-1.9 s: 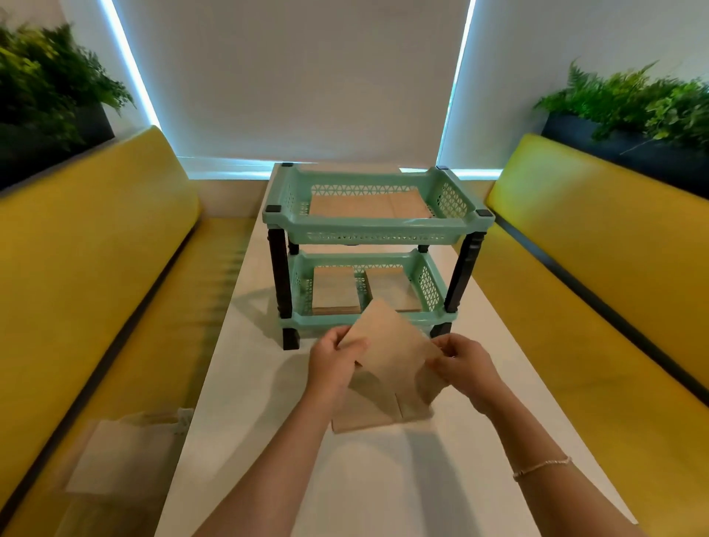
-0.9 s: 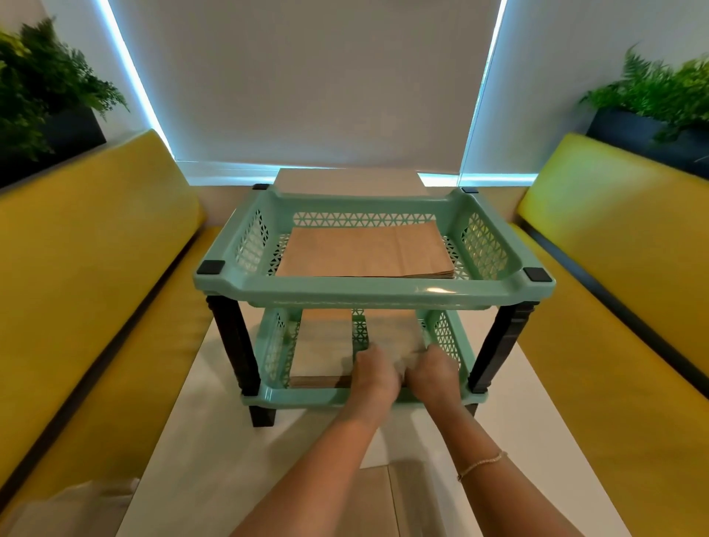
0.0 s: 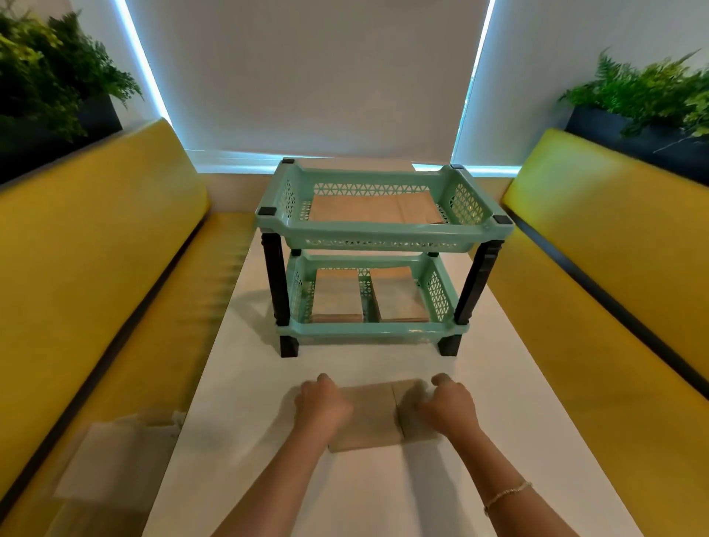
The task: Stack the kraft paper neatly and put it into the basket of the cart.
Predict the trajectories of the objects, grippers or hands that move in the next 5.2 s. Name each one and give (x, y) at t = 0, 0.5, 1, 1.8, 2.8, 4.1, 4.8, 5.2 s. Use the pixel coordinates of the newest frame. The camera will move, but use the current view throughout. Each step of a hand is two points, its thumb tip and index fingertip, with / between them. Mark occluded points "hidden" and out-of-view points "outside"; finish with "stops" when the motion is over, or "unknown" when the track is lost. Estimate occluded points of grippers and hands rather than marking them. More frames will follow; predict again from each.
small kraft paper bag bundle: (379, 414) (374, 409) (387, 407) (394, 381) (393, 361) (396, 290) stops
left hand: (348, 404)/(330, 387) (369, 423)/(309, 375) (373, 425)/(346, 380) (391, 368)/(381, 357) (364, 397)/(366, 386) (386, 308)/(382, 306) (284, 325)/(294, 315) (66, 441)/(40, 437)
right hand: (416, 393)/(431, 379) (406, 423)/(407, 400) (411, 418)/(418, 390) (407, 405)/(405, 394) (413, 393)/(403, 392) (414, 303)/(425, 292) (324, 321)/(323, 312) (145, 395)/(145, 389)

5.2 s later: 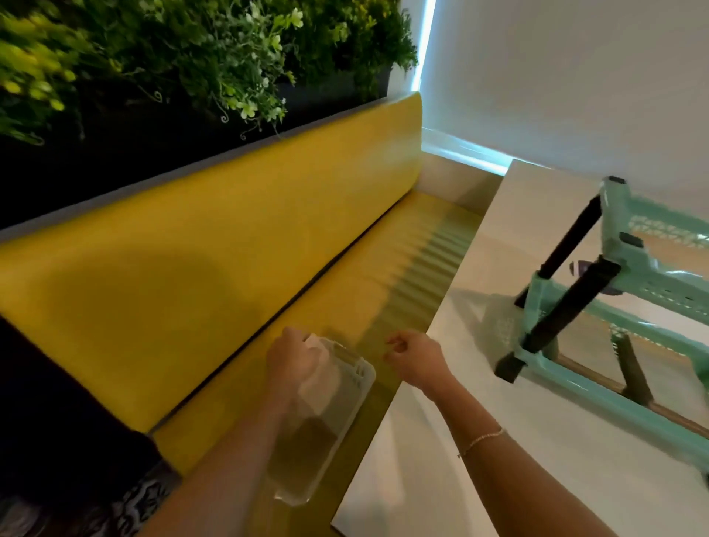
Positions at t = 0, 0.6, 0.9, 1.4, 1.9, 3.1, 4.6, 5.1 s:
thick stack of large kraft bags: (323, 382) (324, 376) (331, 378) (404, 308) (625, 504) outside stops
large kraft paper bag bundle: hidden hidden hidden hidden hidden (610, 467) outside outside
left hand: (316, 347)/(299, 332) (311, 367)/(295, 361) (314, 366)/(310, 360) (357, 287)/(357, 260) (538, 449)/(505, 427) (569, 466)/(521, 416) outside/(588, 500) outside/(608, 526)
right hand: (391, 349)/(385, 341) (350, 355)/(344, 348) (365, 347)/(357, 343) (425, 343)/(434, 331) (645, 490)/(645, 493) (693, 496)/outside outside outside

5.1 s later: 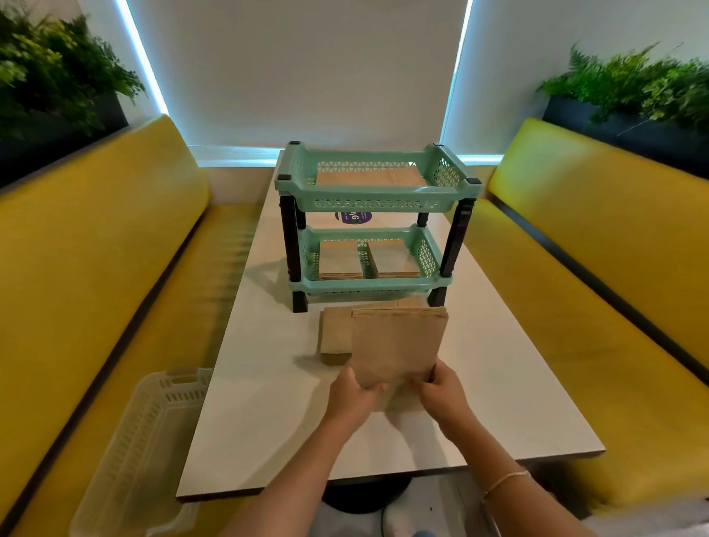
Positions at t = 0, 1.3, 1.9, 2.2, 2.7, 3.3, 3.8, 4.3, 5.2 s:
large kraft paper bag bundle: (397, 349) (390, 370) (369, 243) (369, 147) (367, 79) (373, 170) stops
left hand: (389, 379)/(367, 356) (352, 373)/(342, 355) (352, 240)/(345, 197) (359, 144)/(348, 133) (360, 77)/(343, 75) (333, 173)/(322, 176) (329, 177)/(324, 178) (352, 149)/(337, 135) (360, 347)/(352, 340)
right hand: (413, 383)/(408, 374) (425, 386)/(425, 372) (423, 227)/(413, 218) (427, 137)/(438, 111) (407, 132)/(405, 120) (413, 166)/(417, 168) (412, 172)/(416, 175) (407, 138)/(423, 126) (413, 315)/(416, 319)

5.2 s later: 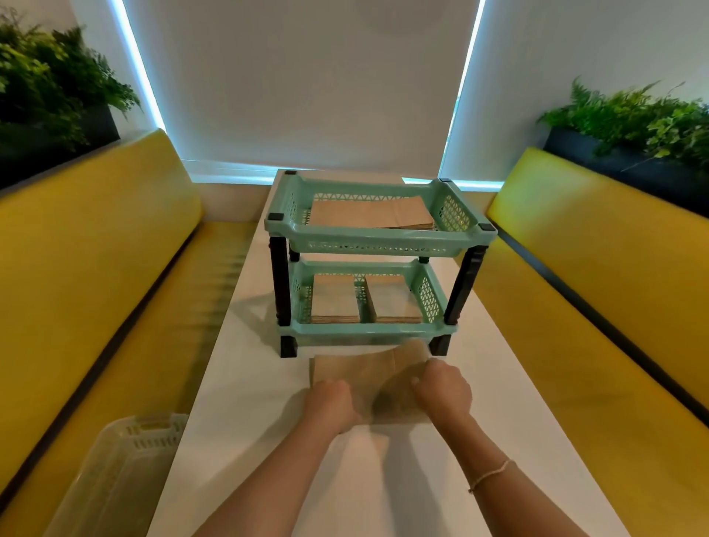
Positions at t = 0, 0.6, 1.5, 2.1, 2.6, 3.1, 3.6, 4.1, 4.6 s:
large kraft paper bag bundle: (374, 379) (375, 372) (395, 449) (388, 414) (386, 431) (396, 420) (394, 451) (398, 451) (412, 332)
left hand: (354, 406)/(345, 395) (363, 397)/(323, 360) (365, 464)/(349, 434) (340, 408)/(333, 384) (383, 384)/(368, 359) (362, 471)/(361, 438) (354, 437)/(340, 415) (353, 438)/(342, 421) (377, 353)/(371, 335)
right hand: (415, 371)/(418, 376) (419, 389)/(411, 371) (432, 463)/(435, 436) (446, 417)/(454, 385) (409, 443)/(402, 431) (421, 439)/(430, 428) (434, 465)/(439, 445) (435, 468)/(440, 447) (457, 344)/(470, 327)

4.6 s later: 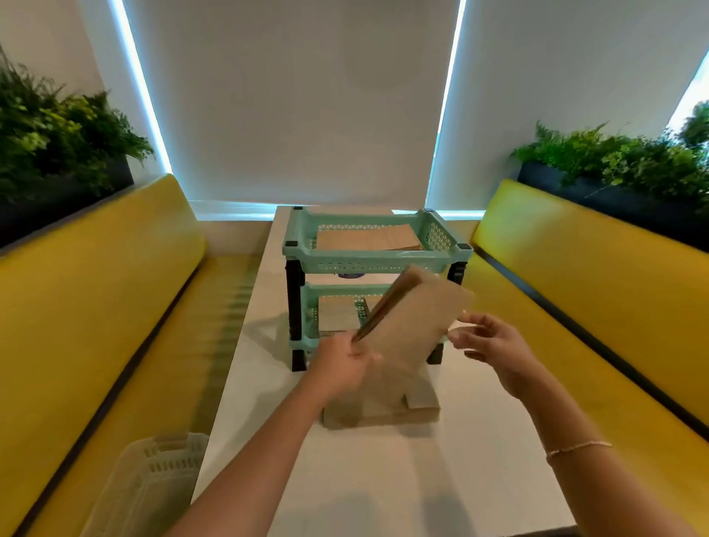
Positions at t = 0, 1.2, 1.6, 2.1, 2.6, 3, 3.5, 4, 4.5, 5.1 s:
large kraft paper bag bundle: (408, 330) (366, 231) (369, 234) stops
large kraft paper bag bundle: hidden hidden hidden hidden (380, 380) (374, 378) (372, 379) (378, 373) (396, 423) (404, 410)
left hand: (380, 348)/(374, 335) (329, 227)/(320, 230) (338, 235)/(330, 243) (357, 226)/(319, 209) (371, 389)/(358, 378) (359, 420)/(349, 405) (362, 418)/(347, 396) (357, 395)/(311, 373) (378, 441)/(359, 415) (371, 419)/(358, 401)
right hand: (445, 337)/(454, 324) (410, 220)/(406, 224) (412, 228)/(410, 231) (410, 209)/(422, 201) (422, 385)/(440, 379) (412, 376)/(414, 360) (408, 372)/(409, 365) (429, 383)/(416, 378) (433, 436)/(433, 417) (449, 429)/(456, 407)

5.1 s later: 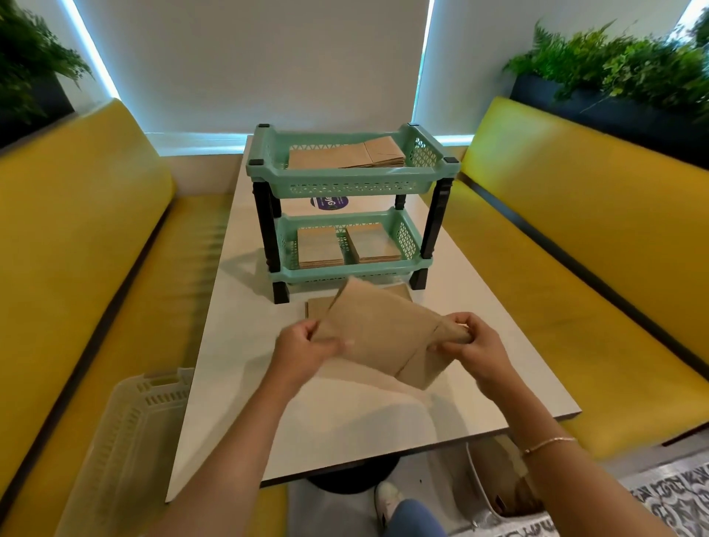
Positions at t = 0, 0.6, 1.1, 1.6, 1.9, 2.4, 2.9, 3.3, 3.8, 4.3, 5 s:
thick stack of large kraft bags: (323, 307) (323, 307) (323, 307) (323, 307) (323, 307) (323, 307) (323, 307) (323, 307) (323, 307) (323, 307) (362, 300)
large kraft paper bag bundle: (388, 332) (403, 327) (402, 326) (391, 361) (393, 356) (387, 306) (335, 111) (346, 98) (347, 149) stops
left hand: (354, 342)/(341, 326) (394, 349)/(382, 332) (366, 343)/(362, 326) (380, 354)/(342, 319) (374, 357)/(354, 321) (354, 323)/(358, 301) (360, 157)/(347, 147) (291, 96)/(277, 86) (297, 153)/(293, 154) (309, 139)/(300, 139) (345, 331)/(336, 325)
right hand: (432, 348)/(440, 327) (403, 361)/(403, 341) (427, 326)/(434, 302) (420, 374)/(424, 359) (414, 370)/(421, 355) (414, 287)/(427, 279) (382, 173)/(378, 165) (397, 109)/(394, 109) (396, 135)/(396, 139) (390, 122)/(397, 117) (399, 307)/(407, 306)

